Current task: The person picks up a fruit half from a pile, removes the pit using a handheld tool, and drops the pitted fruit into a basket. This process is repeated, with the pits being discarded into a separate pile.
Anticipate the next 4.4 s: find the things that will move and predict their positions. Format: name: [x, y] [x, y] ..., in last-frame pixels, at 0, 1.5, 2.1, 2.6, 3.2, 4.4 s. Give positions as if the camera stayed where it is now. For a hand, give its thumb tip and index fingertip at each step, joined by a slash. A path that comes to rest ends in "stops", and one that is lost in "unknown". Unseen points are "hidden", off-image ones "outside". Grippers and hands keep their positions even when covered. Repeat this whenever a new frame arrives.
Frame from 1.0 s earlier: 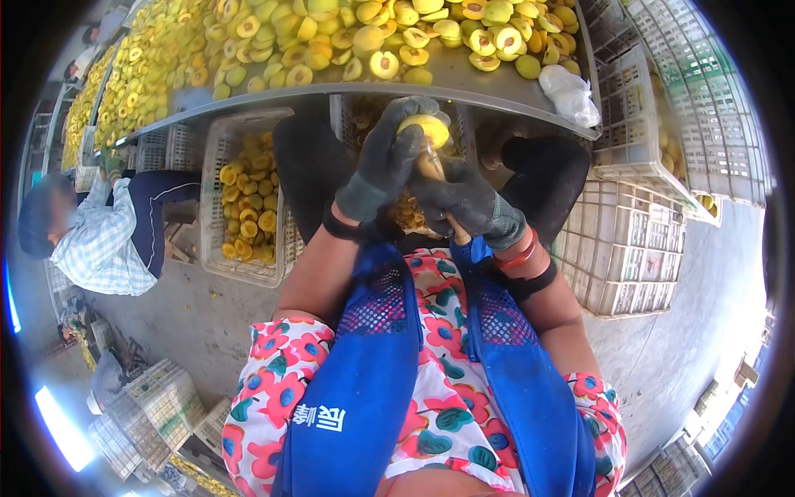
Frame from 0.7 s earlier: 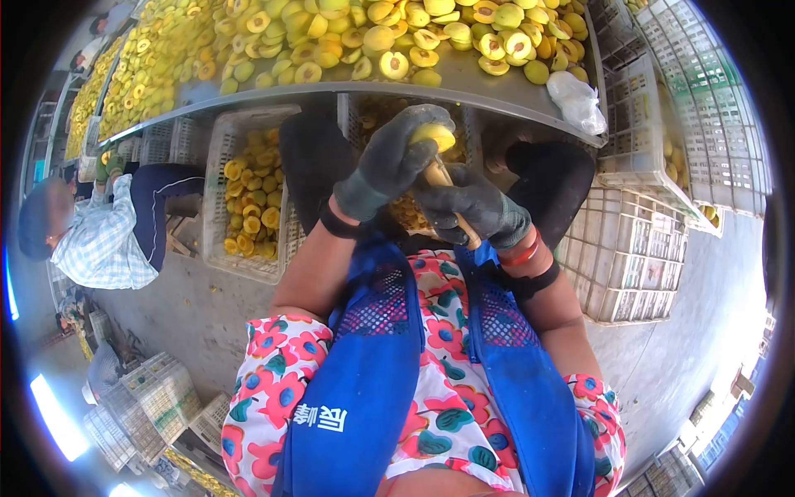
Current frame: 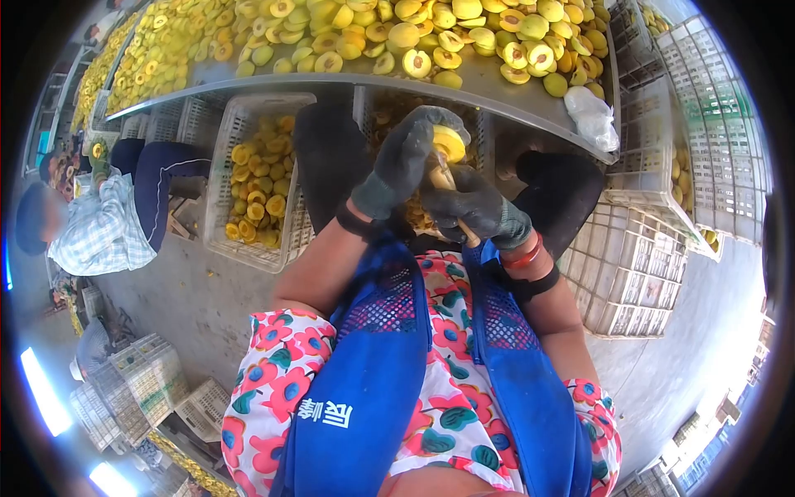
wooden-handled pitting tool: [445, 181] [461, 149] [462, 139] [459, 155] [458, 175] [451, 159]
yellow peach half: [416, 63] [424, 67] [439, 105] [448, 119] [455, 137] hidden
left hand: [429, 125]/[455, 126] [426, 73]/[408, 52] [436, 101]/[438, 80] [441, 120]/[447, 94] [444, 140]/[462, 115] [399, 59]/[375, 56]
right hand: [431, 201]/[423, 200] [452, 159]/[456, 155] [445, 152]/[449, 142] [439, 166]/[436, 153] [448, 191]/[440, 192] [437, 167]/[442, 173]

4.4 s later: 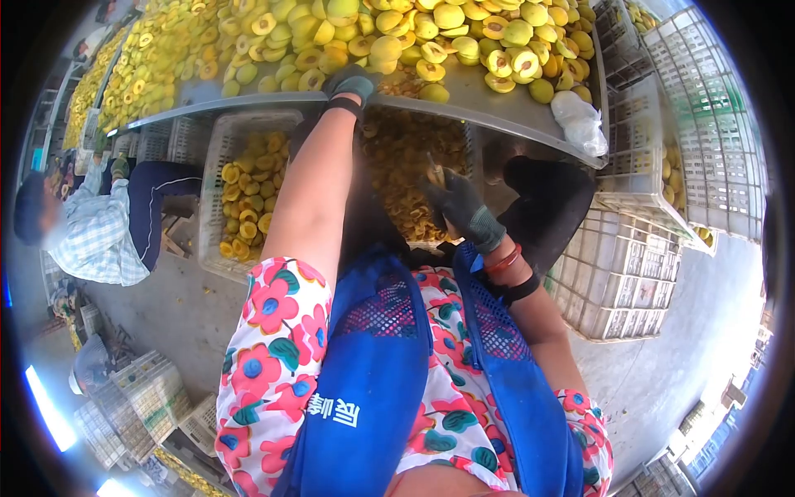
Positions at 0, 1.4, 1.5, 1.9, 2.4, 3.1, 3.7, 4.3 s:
wooden-handled pitting tool: [437, 176] [432, 179] [431, 183] [423, 191] [432, 171] [439, 173] [457, 165] [462, 172]
yellow peach half: [385, 50] [385, 50] [385, 50] [385, 50] [385, 50] [406, 56] [445, 134] [458, 141]
left hand: [383, 74]/[358, 71] [414, 134]/[440, 129] [414, 135]/[442, 135] [407, 132]/[438, 137] [275, 88]/[254, 79] [416, 72]/[396, 48] [426, 122]/[446, 100] [429, 140]/[445, 119]
right hand: [424, 186]/[428, 191] [417, 194]/[412, 199] [418, 202]/[414, 210] [413, 211]/[411, 217] [420, 183]/[423, 189] [427, 183]/[432, 186] [437, 177]/[435, 168] [450, 180]/[447, 167]

